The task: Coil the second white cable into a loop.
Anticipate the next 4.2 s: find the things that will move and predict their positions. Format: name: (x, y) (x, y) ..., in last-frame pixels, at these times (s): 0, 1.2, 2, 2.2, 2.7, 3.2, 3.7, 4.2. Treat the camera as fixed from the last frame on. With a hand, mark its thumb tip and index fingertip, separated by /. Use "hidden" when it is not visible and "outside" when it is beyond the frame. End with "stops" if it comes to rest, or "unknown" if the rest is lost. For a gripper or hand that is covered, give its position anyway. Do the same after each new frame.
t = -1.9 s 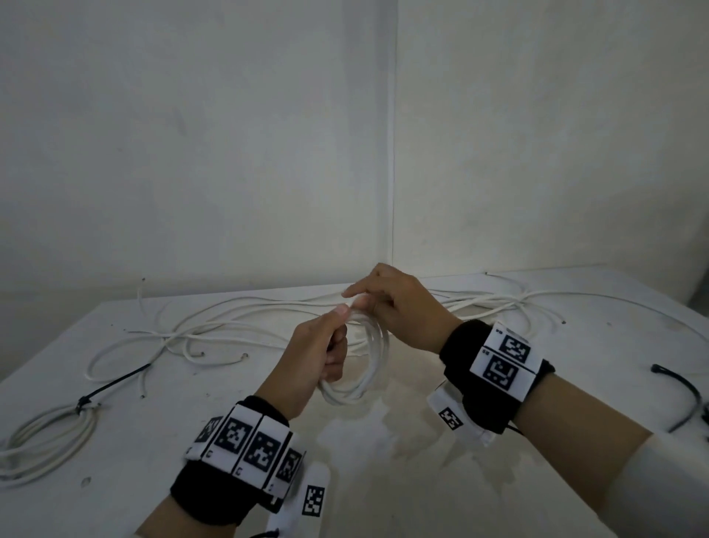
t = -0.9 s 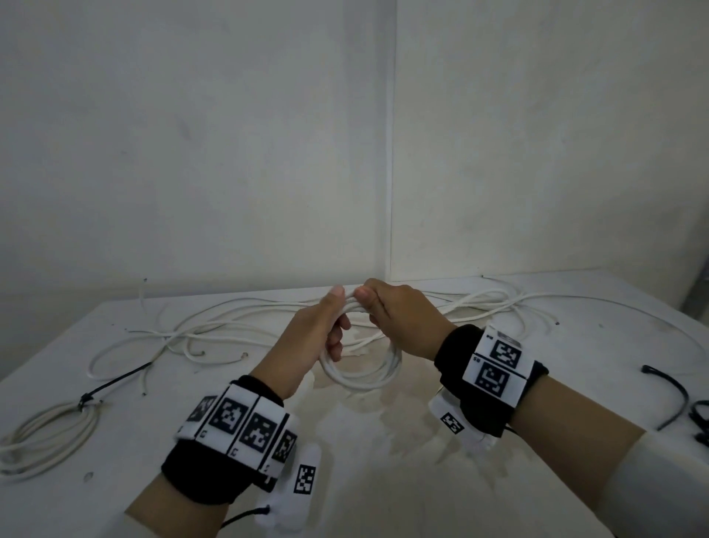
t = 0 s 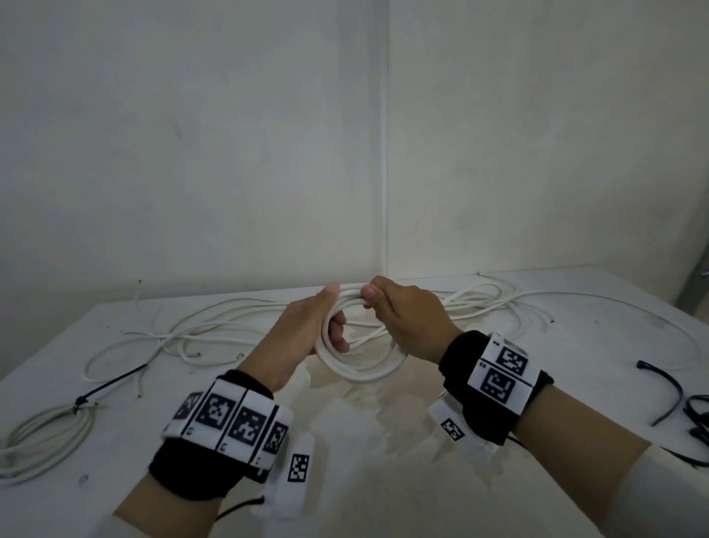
white cable: (361, 333) (370, 338) (365, 332) (364, 332) (367, 333) (364, 326) (345, 315) (339, 312)
left hand: (328, 278)/(343, 321) (344, 273)/(353, 316) (340, 260)/(360, 310) (334, 267)/(348, 311) (339, 281)/(358, 322) (324, 291)/(341, 314) (299, 295)/(317, 306) (294, 296)/(309, 307)
right hand: (363, 285)/(363, 301) (343, 285)/(377, 304) (355, 262)/(366, 291) (349, 257)/(365, 295) (359, 267)/(368, 304) (360, 260)/(372, 286) (361, 259)/(377, 304) (361, 261)/(354, 299)

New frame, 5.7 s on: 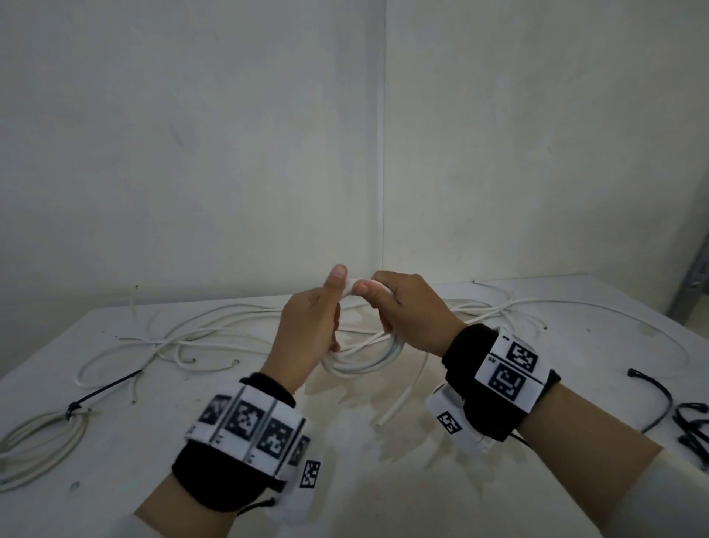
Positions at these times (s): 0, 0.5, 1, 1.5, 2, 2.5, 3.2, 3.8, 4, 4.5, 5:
white cable: (363, 328) (370, 341) (376, 355) (374, 329) (344, 305) (303, 291) (325, 293) (357, 316) (354, 313) (350, 307) (366, 313)
left hand: (340, 260)/(338, 318) (307, 266)/(328, 333) (357, 269)/(365, 334) (352, 276)/(353, 314) (306, 259)/(307, 293) (263, 257)/(273, 288) (286, 258)/(294, 291) (334, 271)/(331, 306) (320, 268)/(321, 304) (310, 286)/(331, 319) (327, 287)/(352, 327)
right hand: (353, 279)/(378, 309) (358, 285)/(377, 315) (353, 290)/(375, 323) (364, 262)/(382, 296) (394, 277)/(386, 306) (380, 328)/(369, 327) (384, 315)/(383, 328) (403, 268)/(393, 288) (395, 277)/(385, 296) (390, 274)/(379, 302) (393, 271)/(389, 296)

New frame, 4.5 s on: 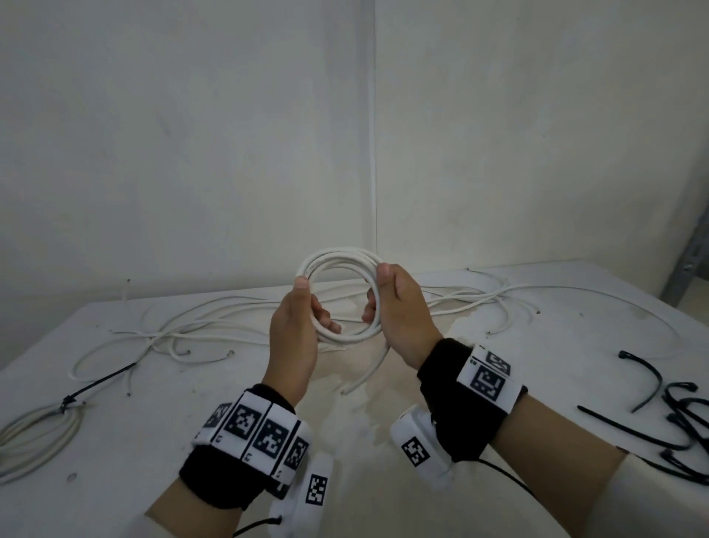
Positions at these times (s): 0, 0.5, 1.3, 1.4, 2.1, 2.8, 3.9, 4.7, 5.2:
white cable: (341, 295) (358, 300) (356, 305) (358, 316) (351, 325) (356, 320) (346, 309) (354, 312) (357, 314)
left hand: (301, 274)/(322, 307) (318, 275)/(344, 315) (317, 259)/(336, 303) (324, 254)/(346, 310) (328, 262)/(331, 309) (331, 257)/(335, 304) (304, 270)/(325, 305) (311, 270)/(326, 305) (312, 276)/(330, 310)
right hand: (381, 261)/(371, 289) (384, 258)/(380, 283) (362, 273)/(361, 264) (359, 281)/(358, 275) (377, 268)/(374, 286) (355, 300)/(349, 300) (375, 248)/(359, 291) (385, 256)/(369, 274) (385, 266)/(375, 292)

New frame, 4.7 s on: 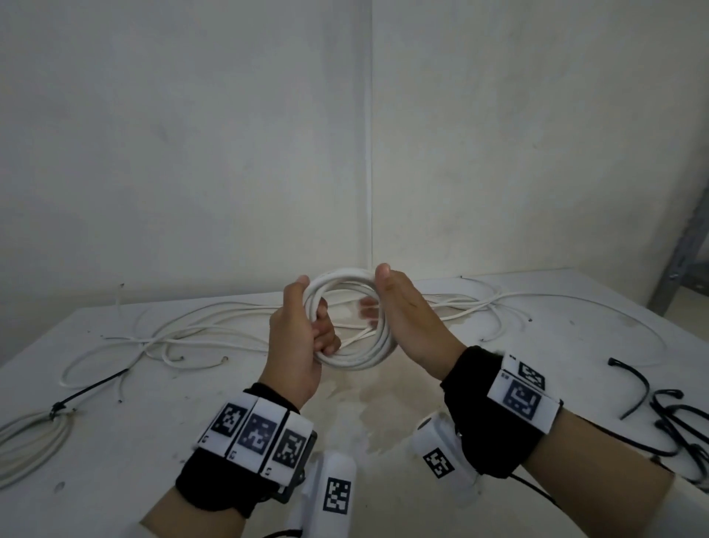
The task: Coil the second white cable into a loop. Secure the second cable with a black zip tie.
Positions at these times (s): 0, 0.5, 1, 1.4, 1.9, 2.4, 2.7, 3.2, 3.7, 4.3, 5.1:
white cable: (350, 318) (353, 320) (368, 335) (366, 335) (370, 330) (383, 337) (403, 344) (430, 344) (473, 342) (546, 364) (556, 377)
left hand: (308, 276)/(322, 311) (309, 283)/(326, 316) (343, 269)/(353, 326) (332, 276)/(349, 324) (323, 271)/(350, 316) (360, 266)/(373, 300) (388, 280)/(398, 311) (417, 283)/(428, 301) (473, 300)/(465, 310) (554, 318)/(543, 326) (562, 333)/(550, 341)
right hand: (381, 263)/(365, 281) (380, 273)/(370, 298) (375, 269)/(360, 301) (364, 285)/(359, 300) (378, 267)/(354, 271) (378, 276)/(381, 301) (402, 273)/(403, 302) (435, 266)/(436, 303) (484, 267)/(489, 302) (571, 280)/(562, 319) (661, 463)/(662, 466)

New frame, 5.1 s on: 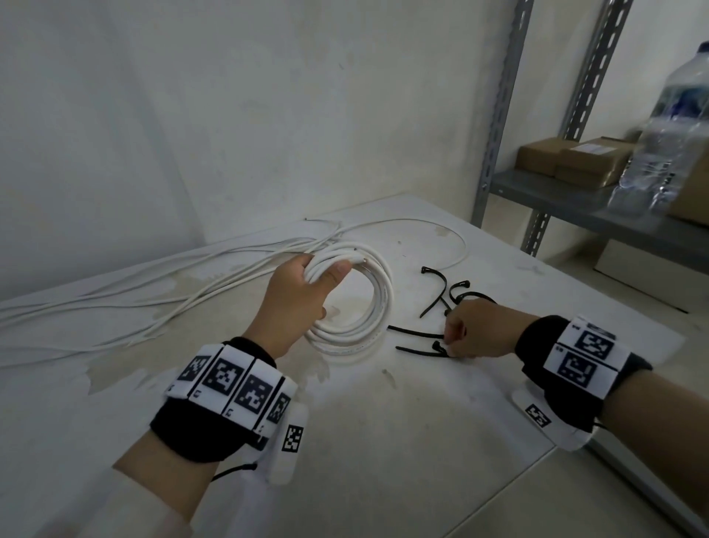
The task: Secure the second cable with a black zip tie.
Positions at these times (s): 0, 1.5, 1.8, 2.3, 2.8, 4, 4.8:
white cable: (347, 300) (226, 303) (185, 305) (172, 308) (205, 309) (199, 313) (200, 317)
black zip tie: (445, 346) (300, 306) (252, 317) (207, 300) (211, 299) (178, 277) (181, 283)
left hand: (344, 257)/(340, 267) (214, 261)/(209, 280) (170, 260)/(167, 281) (162, 264)/(156, 280) (162, 267)/(182, 301) (158, 261)/(183, 264) (152, 246)/(187, 254)
right hand: (445, 346)/(447, 347) (279, 265)/(254, 263) (237, 283)/(229, 290) (222, 303)/(226, 292) (209, 279)/(223, 279) (163, 278)/(162, 293) (169, 275)/(185, 305)

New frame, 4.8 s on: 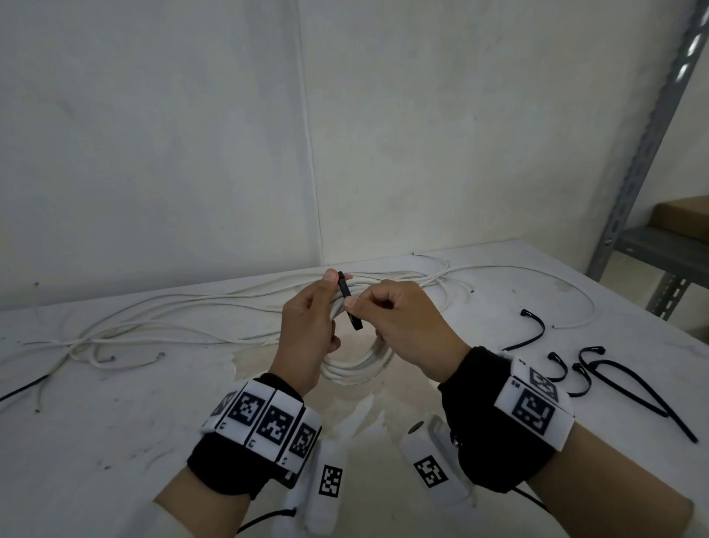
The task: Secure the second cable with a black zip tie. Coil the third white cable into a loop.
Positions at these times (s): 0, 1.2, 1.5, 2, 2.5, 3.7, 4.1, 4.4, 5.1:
white cable: (357, 335) (325, 342) (324, 350) (316, 357) (313, 364) (153, 368) (25, 415) outside outside
black zip tie: (350, 303) (317, 291) (321, 293) (321, 289) (323, 287) (158, 300) (43, 345) outside outside
left hand: (330, 268)/(354, 278) (309, 277)/(335, 286) (315, 278)/(334, 297) (316, 285)/(332, 294) (323, 298)/(335, 299) (114, 361)/(125, 352) outside outside outside
right hand: (344, 295)/(355, 323) (312, 292)/(321, 298) (311, 264)/(313, 280) (310, 258)/(315, 272) (313, 240)/(324, 264) (178, 315)/(167, 319) (51, 374)/(82, 345) (34, 383)/(68, 365) (82, 362)/(106, 354)

